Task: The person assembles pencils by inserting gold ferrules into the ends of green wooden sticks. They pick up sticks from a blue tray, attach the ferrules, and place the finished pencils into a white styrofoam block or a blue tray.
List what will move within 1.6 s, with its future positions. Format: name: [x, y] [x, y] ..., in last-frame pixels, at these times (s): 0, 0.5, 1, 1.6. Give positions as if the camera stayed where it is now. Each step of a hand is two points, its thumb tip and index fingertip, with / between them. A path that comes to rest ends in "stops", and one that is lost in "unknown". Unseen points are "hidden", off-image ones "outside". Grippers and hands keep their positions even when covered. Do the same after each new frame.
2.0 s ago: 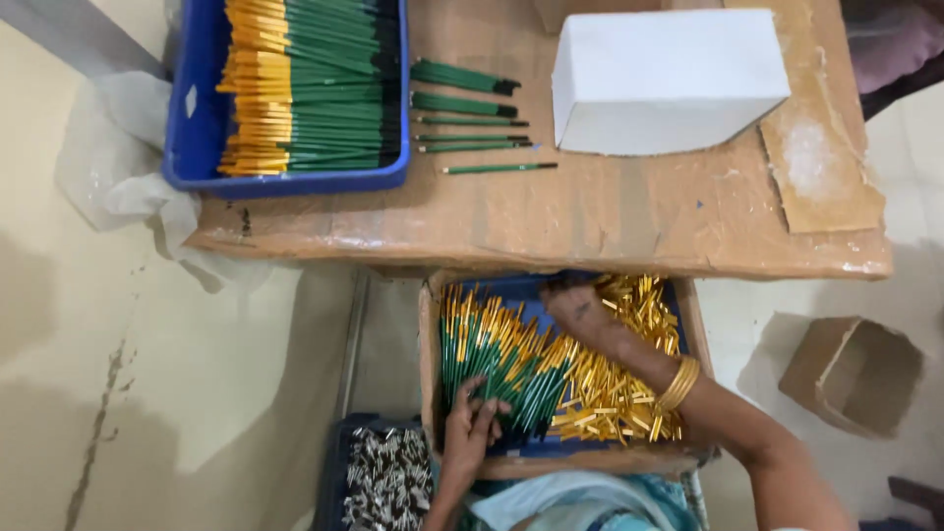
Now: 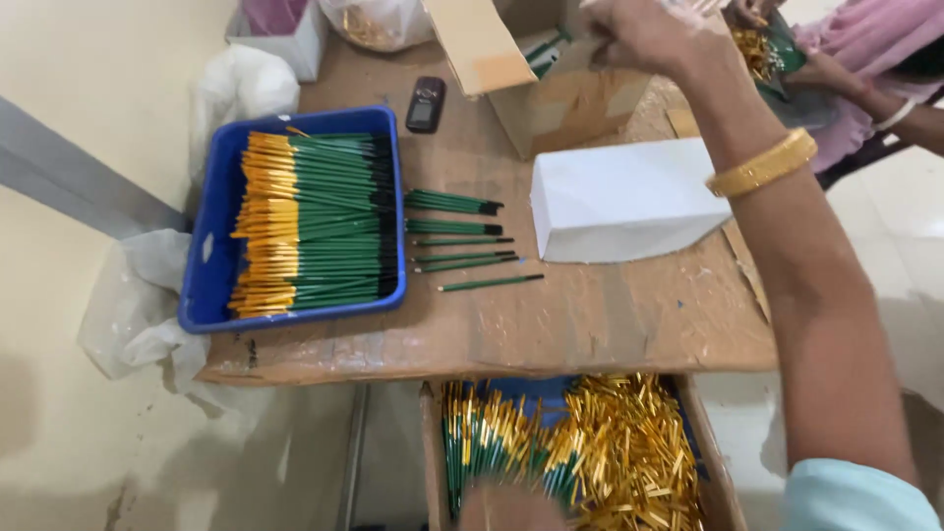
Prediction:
open brown cardboard box: [563, 71] [604, 64] [604, 59] [611, 66]
bunch of green sticks: hidden [589, 66] [589, 66] [620, 70]
left hand: [566, 435]/[536, 391] [588, 186]/[594, 145] [581, 196]/[590, 156] [582, 196]/[591, 157]
right hand: [595, 59]/[593, 36] [638, 182]/[616, 150] [565, 123]/[573, 33] [609, 108]/[591, 84]

